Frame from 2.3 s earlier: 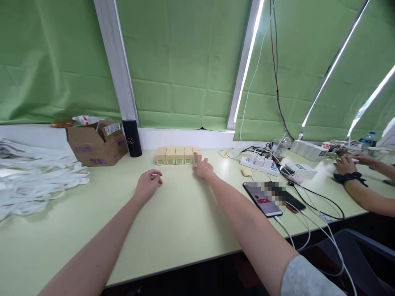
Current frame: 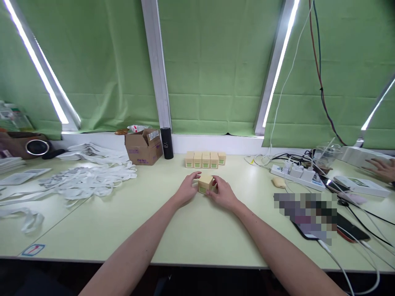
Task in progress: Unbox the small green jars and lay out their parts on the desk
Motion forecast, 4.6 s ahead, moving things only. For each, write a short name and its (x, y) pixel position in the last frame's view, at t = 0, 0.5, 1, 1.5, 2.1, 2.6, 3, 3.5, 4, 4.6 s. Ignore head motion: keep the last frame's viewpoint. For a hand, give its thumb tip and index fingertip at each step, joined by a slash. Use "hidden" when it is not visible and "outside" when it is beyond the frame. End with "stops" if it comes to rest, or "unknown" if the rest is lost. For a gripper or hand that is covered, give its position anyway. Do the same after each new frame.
small tan carton with green label: (206, 184) (208, 184) (207, 183) (208, 183) (207, 176) (208, 176) (208, 177) stops
left hand: (199, 187)/(202, 174) (193, 188)/(199, 176) (201, 190)/(201, 173) (206, 188)/(203, 177) (205, 182)/(204, 173) (205, 182)/(206, 174) (205, 182)/(207, 176) (206, 186)/(209, 180) (207, 187)/(208, 178) (206, 187)/(205, 175)
right hand: (208, 191)/(210, 178) (216, 188)/(215, 179) (219, 186)/(215, 177) (220, 186)/(215, 177) (212, 181)/(215, 170) (211, 182)/(214, 168) (214, 182)/(214, 168) (214, 185)/(213, 168) (213, 184)/(215, 168) (225, 173)/(227, 166)

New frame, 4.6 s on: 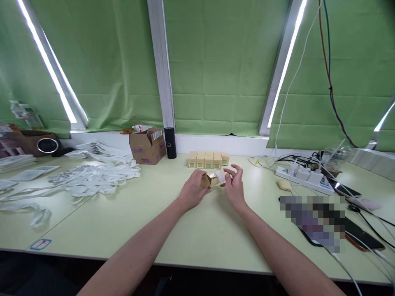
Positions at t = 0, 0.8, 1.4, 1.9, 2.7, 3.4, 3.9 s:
small tan carton with green label: (212, 180) (210, 178) (212, 177) (212, 181) (210, 176) (201, 170) (200, 168)
small green-lidded jar with white inner cup: hidden hidden hidden hidden (217, 177) (226, 179) (224, 183)
clear square outer jar shell: hidden hidden hidden hidden (216, 179) (224, 181) (223, 186)
left hand: (209, 187)/(208, 175) (207, 186)/(211, 173) (208, 186)/(209, 168) (208, 189)/(215, 173) (206, 185)/(212, 169) (199, 176)/(196, 161) (196, 168)/(192, 160)
right hand: (229, 173)/(231, 166) (223, 179)/(216, 172) (223, 179)/(218, 173) (217, 181)/(215, 182) (222, 173)/(223, 176) (230, 173)/(229, 175) (227, 176)/(224, 176)

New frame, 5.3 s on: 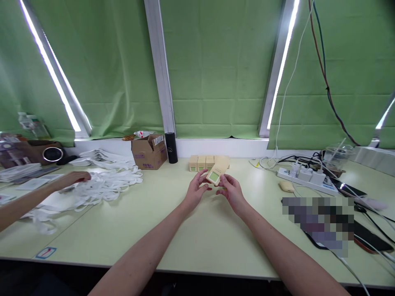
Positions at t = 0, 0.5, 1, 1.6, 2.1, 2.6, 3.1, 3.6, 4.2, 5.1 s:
small tan carton with green label: (217, 171) (215, 172) (214, 173) (216, 171) (217, 171) (218, 172) (217, 174) (218, 175) (208, 167) (188, 161)
left hand: (210, 184)/(209, 171) (210, 182)/(208, 171) (211, 182)/(208, 172) (209, 189)/(208, 172) (211, 186)/(209, 175) (207, 182)/(210, 177) (214, 185)/(209, 175) (202, 175)/(207, 181) (201, 175)/(198, 177) (183, 168)/(180, 169)
right hand: (221, 175)/(218, 176) (218, 177)/(218, 177) (216, 179)/(217, 176) (218, 176)/(218, 178) (221, 176)/(218, 179) (221, 175)/(216, 178) (219, 176)/(216, 176) (219, 177)/(219, 177) (212, 184)/(217, 181) (207, 196)/(209, 197)

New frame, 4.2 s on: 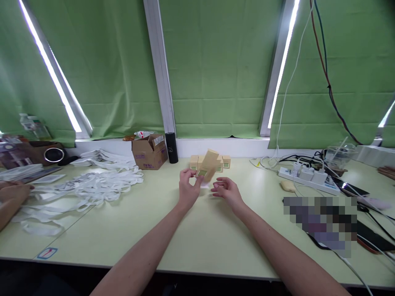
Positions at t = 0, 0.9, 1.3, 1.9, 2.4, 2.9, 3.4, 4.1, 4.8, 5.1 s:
small tan carton with green label: (209, 167) (188, 161) (177, 177) (179, 179) (182, 174) (178, 178) stops
small green-lidded jar with white inner cup: hidden (228, 184) (228, 184) (228, 184) (227, 186) (224, 184) (220, 181) (221, 178) (215, 184) (215, 183)
clear square outer jar shell: hidden hidden hidden hidden (227, 190) (222, 186) (217, 182) (221, 177) (216, 182) (218, 182)
left hand: (201, 175)/(199, 177) (183, 168)/(181, 169) (173, 175)/(171, 181) (174, 175)/(172, 182) (185, 173)/(182, 168) (202, 187)/(205, 179) (208, 190)/(210, 179) (208, 184)/(209, 178) (212, 189)/(212, 180) (211, 188)/(214, 179)
right hand: (213, 184)/(217, 181) (208, 196)/(210, 196) (209, 197)/(210, 197) (209, 192)/(212, 194) (230, 184)/(233, 175) unknown

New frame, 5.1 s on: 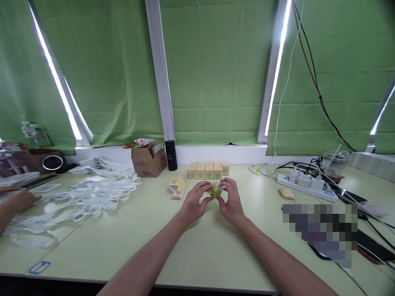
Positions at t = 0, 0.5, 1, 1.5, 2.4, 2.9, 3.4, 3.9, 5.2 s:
small green-lidded jar with white inner cup: (215, 191) (211, 191) (200, 184) (199, 186) (200, 185) (202, 186) (206, 189) (210, 190) (216, 191)
clear square outer jar shell: (217, 190) (214, 191) (214, 189) (222, 186) (242, 188) stops
left hand: (210, 196)/(213, 187) (204, 189)/(209, 190) (196, 181)/(197, 184) (197, 181)/(195, 186) (197, 181)/(195, 186) (200, 183)/(198, 188) (204, 185)/(202, 189) (208, 186)/(205, 190) (214, 195)/(213, 181)
right hand: (219, 196)/(219, 187) (213, 198)/(213, 185) (215, 196)/(217, 185) (224, 193)/(222, 180) (248, 193)/(244, 181) (225, 192)/(217, 182) (212, 195)/(214, 186) (209, 198)/(213, 187) (222, 185)/(210, 196)

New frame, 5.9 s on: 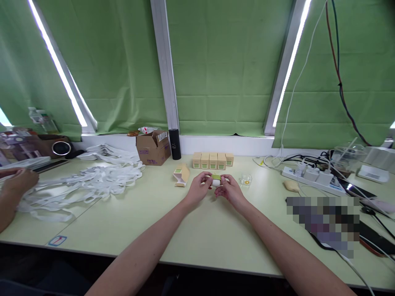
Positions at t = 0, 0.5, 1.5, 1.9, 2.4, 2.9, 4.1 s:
left hand: (215, 177)/(213, 177) (209, 171)/(210, 179) (219, 183)/(216, 182) (216, 181)/(214, 174) stops
right hand: (220, 176)/(220, 179) (215, 185)/(218, 175) (220, 183)/(220, 172) (222, 183)/(216, 176) (218, 185)/(214, 178) (216, 185)/(214, 180) (219, 183)/(216, 178)

